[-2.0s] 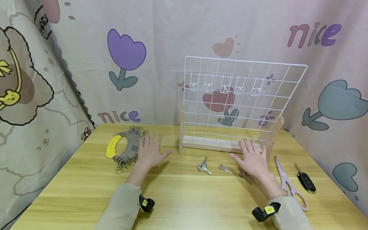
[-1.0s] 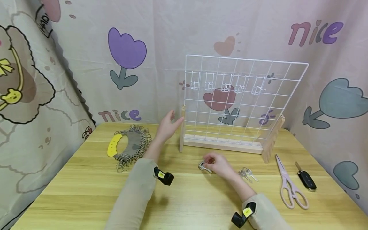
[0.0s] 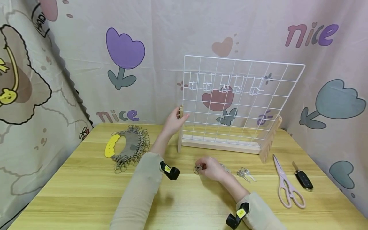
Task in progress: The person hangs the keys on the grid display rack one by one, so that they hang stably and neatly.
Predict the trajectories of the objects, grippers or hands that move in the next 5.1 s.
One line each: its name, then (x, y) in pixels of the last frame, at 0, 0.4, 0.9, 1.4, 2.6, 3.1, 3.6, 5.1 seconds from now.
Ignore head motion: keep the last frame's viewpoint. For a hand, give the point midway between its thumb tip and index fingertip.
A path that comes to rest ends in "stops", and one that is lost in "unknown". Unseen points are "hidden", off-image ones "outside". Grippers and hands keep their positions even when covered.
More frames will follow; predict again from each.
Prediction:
silver key with small ring: (201, 167) (201, 165) (202, 161) (206, 140) (190, 101) (189, 97) (191, 93) (191, 93)
right hand: (194, 170) (194, 169) (196, 162) (203, 134) (190, 92) (187, 87) (189, 84) (201, 109)

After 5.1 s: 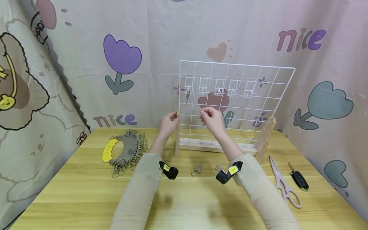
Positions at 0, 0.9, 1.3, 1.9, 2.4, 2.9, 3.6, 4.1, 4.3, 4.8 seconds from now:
key with large ring: (197, 170) (197, 170) (196, 171) (196, 172) (193, 170) (199, 158) (203, 124) (205, 105) (203, 101) (204, 100)
right hand: (197, 112) (191, 165) (189, 172) (190, 175) (191, 171) (198, 156) (202, 116) (204, 93) (204, 90) (204, 90)

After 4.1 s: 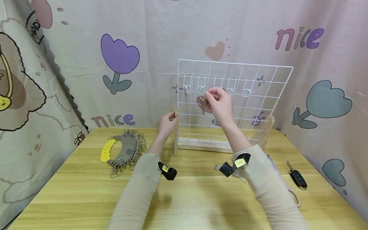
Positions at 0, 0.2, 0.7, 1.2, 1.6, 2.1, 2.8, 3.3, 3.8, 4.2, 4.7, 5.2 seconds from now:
silver key with small ring: (217, 167) (217, 167) (217, 167) (217, 167) (217, 167) (217, 167) (217, 167) (217, 167) (218, 168) (219, 165) (219, 141) (220, 122)
right hand: (202, 93) (202, 89) (202, 89) (203, 89) (203, 89) (201, 92) (208, 130) (215, 161) (211, 169) (213, 162) (217, 137) (219, 114)

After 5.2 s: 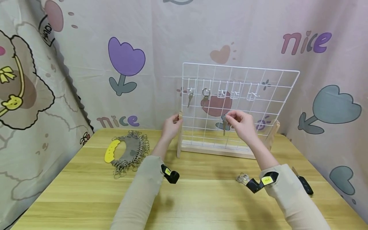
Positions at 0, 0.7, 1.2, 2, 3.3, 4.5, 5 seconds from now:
silver key with small ring: (224, 125) (222, 101) stops
silver key with small ring: (241, 180) (241, 180) (241, 180) (241, 180) (241, 178) (237, 153) (238, 126)
right hand: (223, 117) (222, 93) (222, 93) (226, 114) (234, 179) (236, 149) (239, 118)

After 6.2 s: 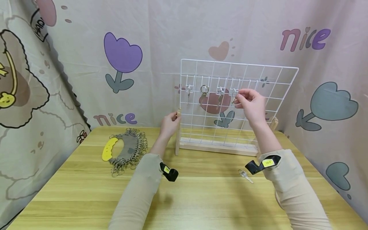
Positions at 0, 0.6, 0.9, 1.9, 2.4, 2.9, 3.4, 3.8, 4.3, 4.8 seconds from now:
silver key with small ring: (245, 175) (245, 175) (245, 175) (245, 175) (244, 173) (246, 175) (244, 178) (236, 171) (245, 154) (255, 125)
right hand: (234, 93) (237, 104) (241, 123) (239, 169) (237, 172) (237, 174) (238, 175) (238, 172) (244, 153) (255, 118)

